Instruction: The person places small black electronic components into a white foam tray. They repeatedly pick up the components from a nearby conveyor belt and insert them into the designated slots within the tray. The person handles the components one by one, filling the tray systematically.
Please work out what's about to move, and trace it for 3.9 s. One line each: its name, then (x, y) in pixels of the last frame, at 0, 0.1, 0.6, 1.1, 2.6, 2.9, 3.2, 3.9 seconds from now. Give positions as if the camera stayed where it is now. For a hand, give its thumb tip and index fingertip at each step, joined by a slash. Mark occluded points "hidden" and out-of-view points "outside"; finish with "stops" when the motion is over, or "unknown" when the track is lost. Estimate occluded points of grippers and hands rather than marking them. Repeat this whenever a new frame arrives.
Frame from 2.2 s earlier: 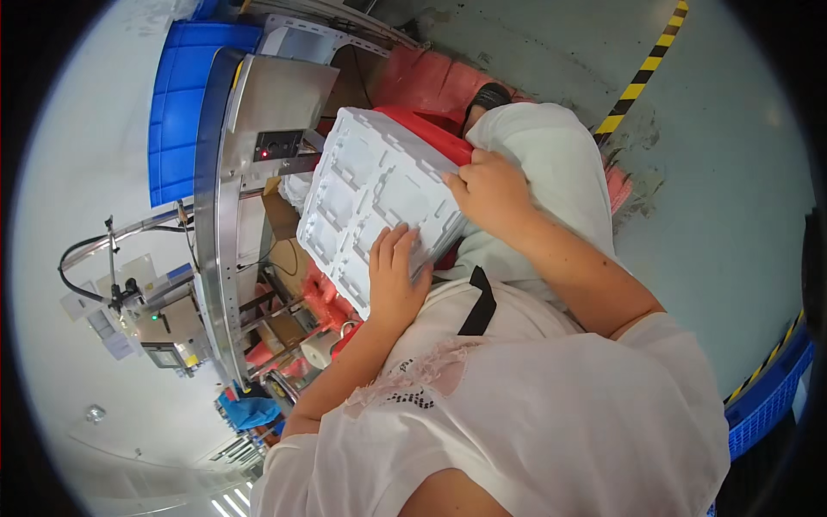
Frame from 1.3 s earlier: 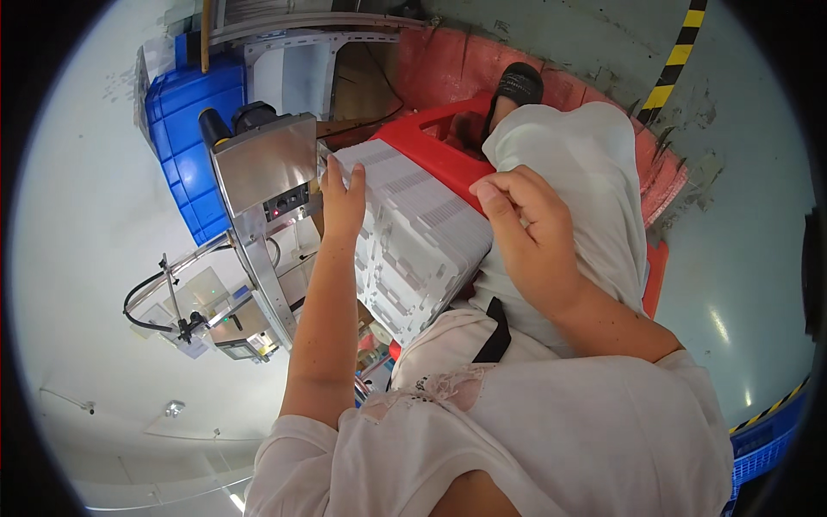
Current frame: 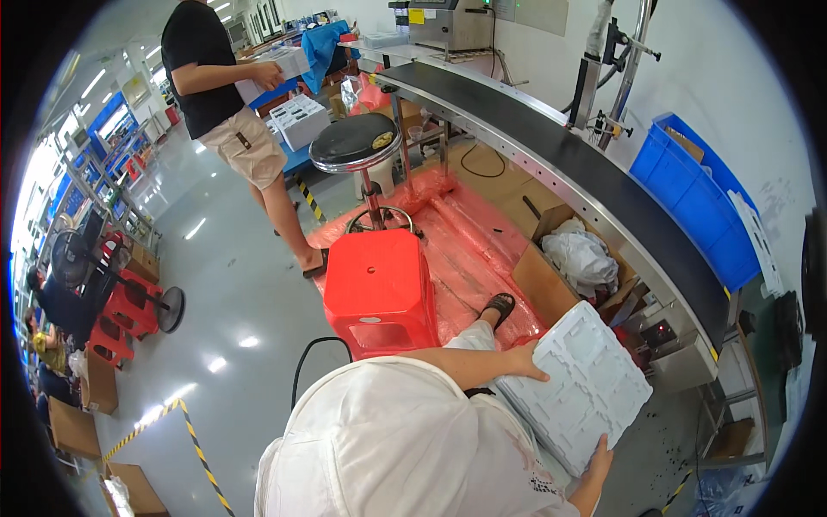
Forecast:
stack of white trays: (576, 385) (574, 385) (574, 387) (570, 389) (564, 383) (557, 392) (556, 400) (540, 397)
left hand: (544, 381)/(539, 346) (543, 377)/(543, 344) (550, 358)/(550, 352) (537, 367)/(527, 365) (551, 339)/(542, 320) (541, 345)/(535, 325) (537, 354)/(533, 334) (516, 349)/(509, 326)
right hand: (601, 436)/(605, 441) (600, 437)/(599, 442) (591, 442)/(593, 441) (589, 445)/(589, 444) (566, 428)/(603, 420) (708, 385)/(714, 379) (772, 325)/(766, 333) (748, 314)/(772, 323)

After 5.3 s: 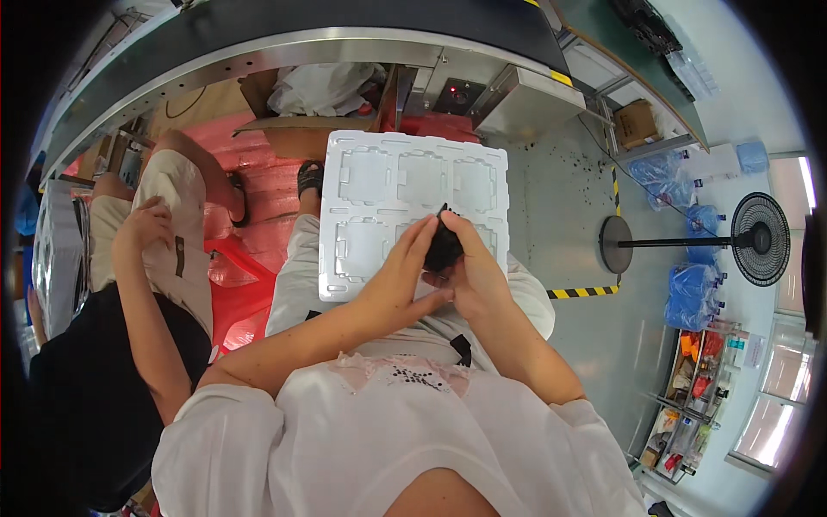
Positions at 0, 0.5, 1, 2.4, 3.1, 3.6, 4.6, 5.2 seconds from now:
stack of black batteries: (442, 244) (384, 226) (382, 243) (432, 180) (427, 182) (457, 166) (479, 186) (509, 215)
left hand: (447, 292)/(433, 217) (382, 215)/(395, 210) (377, 214)/(396, 219) (372, 179)/(382, 152) (375, 200)/(383, 170) (376, 200)/(387, 170) (417, 202)/(426, 186) (463, 205)/(474, 179)
right hand: (452, 214)/(438, 227) (400, 244)/(426, 222) (386, 265)/(360, 185) (429, 202)/(416, 145) (427, 205)/(413, 150) (460, 188)/(444, 133) (482, 206)/(473, 157) (495, 235)/(509, 181)

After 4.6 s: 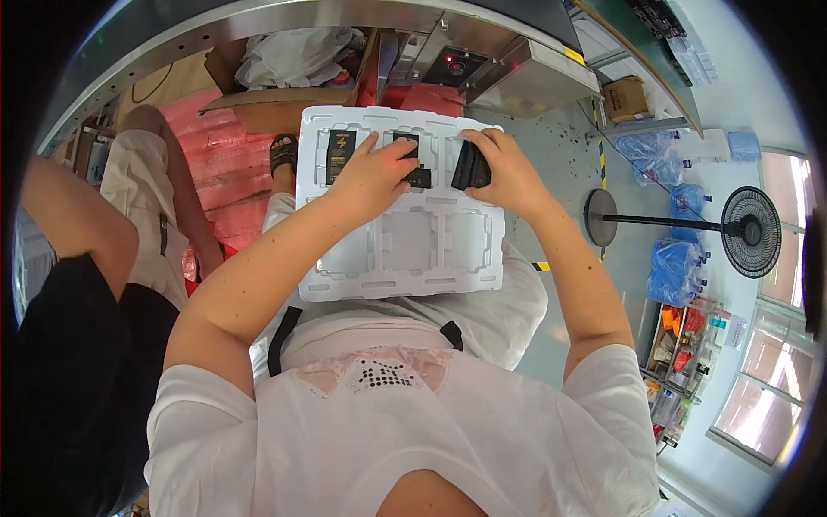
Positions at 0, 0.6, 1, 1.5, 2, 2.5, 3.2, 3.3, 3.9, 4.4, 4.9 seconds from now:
stack of black batteries: (472, 164) (506, 200) (518, 262) (473, 256) (459, 266) (365, 253) (413, 239) (415, 242) (460, 246) hidden hidden
left hand: (404, 183)/(414, 165) (455, 186)/(468, 158) (457, 184)/(472, 141) (441, 180)/(454, 151) (396, 194)/(401, 170) (309, 198)/(290, 170) (346, 263)/(357, 219) (347, 265)/(358, 225) (387, 274)/(400, 243) (401, 260)/(413, 227) (407, 265)/(418, 236)
right hand: (476, 187)/(468, 134) (491, 221)/(509, 164) (497, 276)/(531, 231) (457, 278)/(482, 220) (445, 288)/(465, 231) (363, 280)/(354, 216) (410, 261)/(411, 201) (416, 266)/(409, 207) (442, 269)/(457, 205) (453, 273)/(456, 215) (472, 268)/(472, 247)

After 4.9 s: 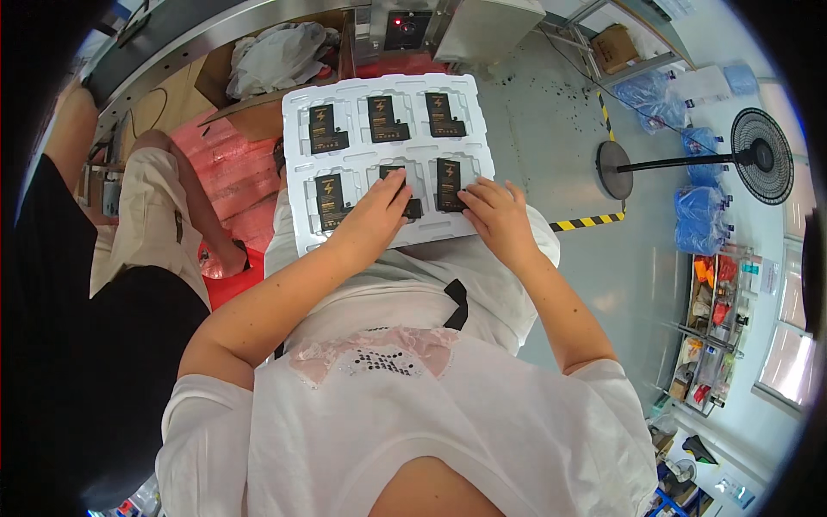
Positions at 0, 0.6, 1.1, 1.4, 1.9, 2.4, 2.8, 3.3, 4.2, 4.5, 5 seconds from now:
white tray with four batteries: hidden hidden hidden hidden hidden hidden hidden outside (461, 231) (395, 199) (389, 165)
left hand: (403, 219)/(408, 189) (395, 221)/(406, 195) (400, 221)/(408, 191) (403, 218)/(409, 178) (393, 207)/(398, 173) (398, 233)/(410, 201) (404, 242)/(399, 197) (397, 225)/(393, 183) (355, 220)/(364, 196) (324, 236)/(325, 210) (337, 241)/(330, 243)
right hand: (470, 214)/(465, 192) (471, 213)/(469, 177) (468, 206)/(472, 162) (478, 198)/(485, 165) (455, 233)/(458, 203) outside unknown

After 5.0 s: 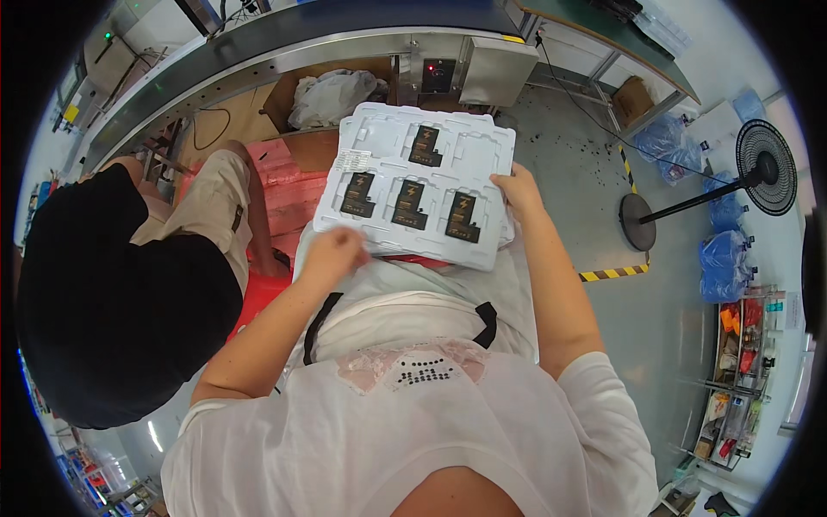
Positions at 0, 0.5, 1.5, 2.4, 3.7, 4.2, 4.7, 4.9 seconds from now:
stack of white trays: (420, 185) (420, 185) (415, 209) (612, 246) (663, 120) (656, 76) (666, 76) (680, 59)
white tray with four batteries: (419, 186) (422, 183) (416, 191) (628, 236) (672, 111) (661, 70) (670, 69) (684, 53)
left hand: (367, 239)/(361, 245) (347, 226)/(344, 216) (336, 170)/(357, 174) (546, 149)/(554, 166) (612, 69)/(615, 78) (609, 33)/(613, 42) (623, 32)/(614, 46) (639, 43)/(632, 51)
right hand: (491, 176)/(491, 166) (491, 174)/(507, 171) (508, 214)/(485, 227) (630, 325)/(612, 318) unknown

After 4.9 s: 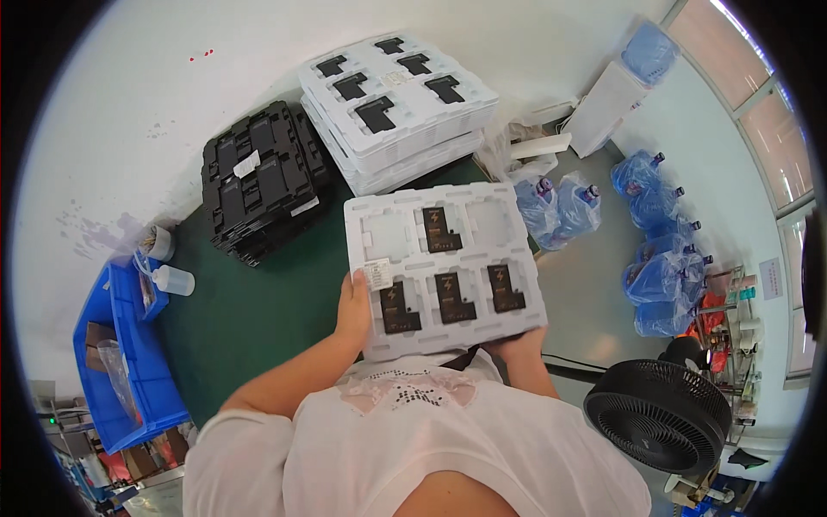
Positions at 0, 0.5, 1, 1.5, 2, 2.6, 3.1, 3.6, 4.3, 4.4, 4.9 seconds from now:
stack of white trays: (442, 275) (462, 246) (452, 250) stops
white tray with four batteries: (443, 269) (466, 241) stops
white tray with four batteries: hidden hidden outside outside outside outside outside outside (139, 424) (139, 425) (155, 509)
left hand: (359, 271)/(366, 268) (407, 262)/(395, 257) (331, 492)/(339, 482) outside outside outside outside outside outside outside outside
right hand: (549, 302)/(514, 283) (561, 261)/(541, 236) (439, 340)/(442, 351) (327, 462)/(329, 451) (304, 492)/(294, 477) outside outside (191, 502)/(180, 484) (148, 412)/(147, 399) (147, 413)/(149, 403) outside

